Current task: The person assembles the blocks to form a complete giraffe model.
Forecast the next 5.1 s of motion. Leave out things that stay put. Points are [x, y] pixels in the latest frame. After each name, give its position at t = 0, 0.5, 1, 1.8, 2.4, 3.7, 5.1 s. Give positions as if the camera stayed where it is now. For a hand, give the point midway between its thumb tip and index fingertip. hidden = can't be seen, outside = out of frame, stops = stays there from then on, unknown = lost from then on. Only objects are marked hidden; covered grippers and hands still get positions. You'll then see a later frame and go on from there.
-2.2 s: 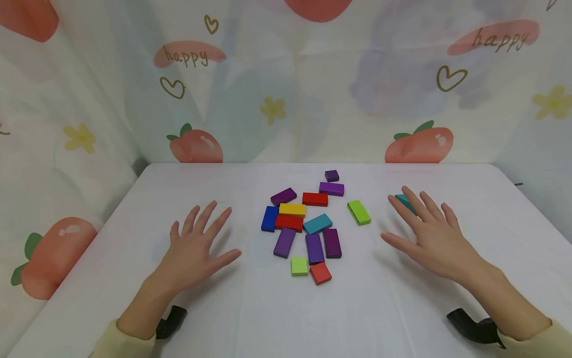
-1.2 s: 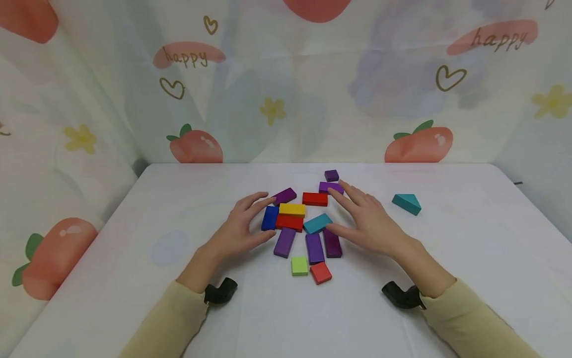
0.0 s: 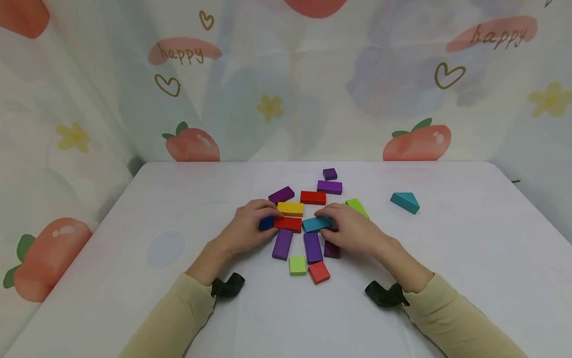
red rectangular block: [288, 225] [288, 230] [288, 240] [289, 254] stops
teal rectangular block: [316, 224] [317, 227] [317, 235] [316, 240] [294, 239] [290, 241] [290, 241]
dark purple rectangular block: [332, 250] [334, 254] [335, 260] [341, 263] [341, 260] [341, 260] [342, 252]
purple rectangular block: [282, 245] [283, 250] [281, 263] [284, 280] stops
purple rectangular block: [313, 248] [313, 249] [314, 257] [319, 268] stops
red square block: [319, 272] [319, 272] [320, 282] [322, 295] stops
left hand: [290, 224] [291, 230] [290, 241] [292, 256] stops
right hand: [327, 224] [329, 228] [330, 235] [329, 240] [307, 238] [334, 221] [354, 249]

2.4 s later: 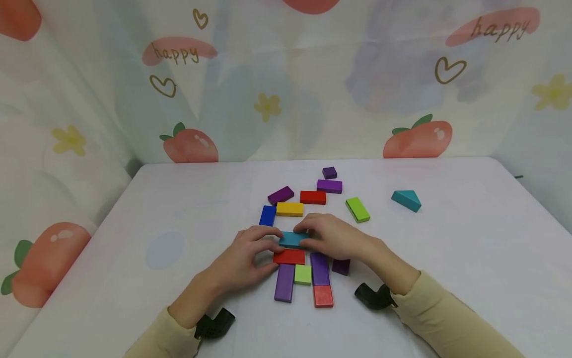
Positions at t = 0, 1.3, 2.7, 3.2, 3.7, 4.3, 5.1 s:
dark purple rectangular block: [341, 266] [341, 266] [342, 252] [324, 241] [321, 245] [319, 253] [319, 256]
red square block: [323, 296] [323, 296] [323, 296] [323, 296] [324, 296] [326, 305] [326, 309]
right hand: [307, 239] [334, 221] [355, 249] [339, 242] [336, 247] [335, 253] [336, 257]

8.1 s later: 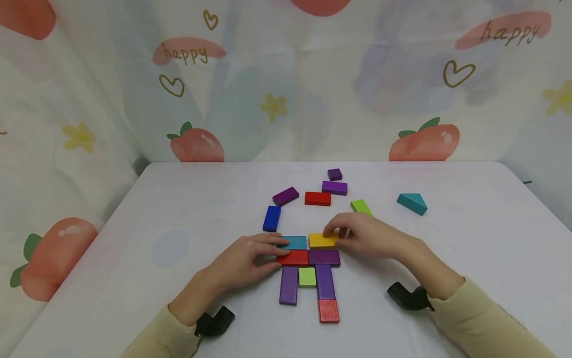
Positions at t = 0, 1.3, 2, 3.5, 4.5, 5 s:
right hand: [339, 239] [337, 251] [337, 252] [335, 263] stops

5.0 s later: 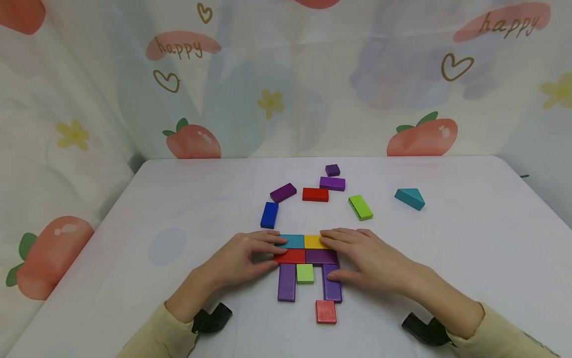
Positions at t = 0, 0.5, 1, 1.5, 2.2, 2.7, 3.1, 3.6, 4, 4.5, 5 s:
lime green square block: [305, 273] [305, 273] [305, 273] [305, 273] [305, 273] [305, 273] [305, 273] [305, 273] [305, 273] [304, 284] [287, 289]

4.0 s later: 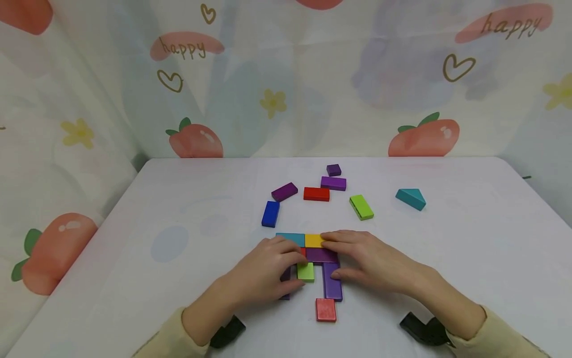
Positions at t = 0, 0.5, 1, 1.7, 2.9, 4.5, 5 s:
lime green square block: [306, 271] [304, 282] [288, 288] [279, 310] stops
left hand: [316, 274] [317, 284] [302, 290] [293, 313] [292, 309] [298, 271] [298, 259]

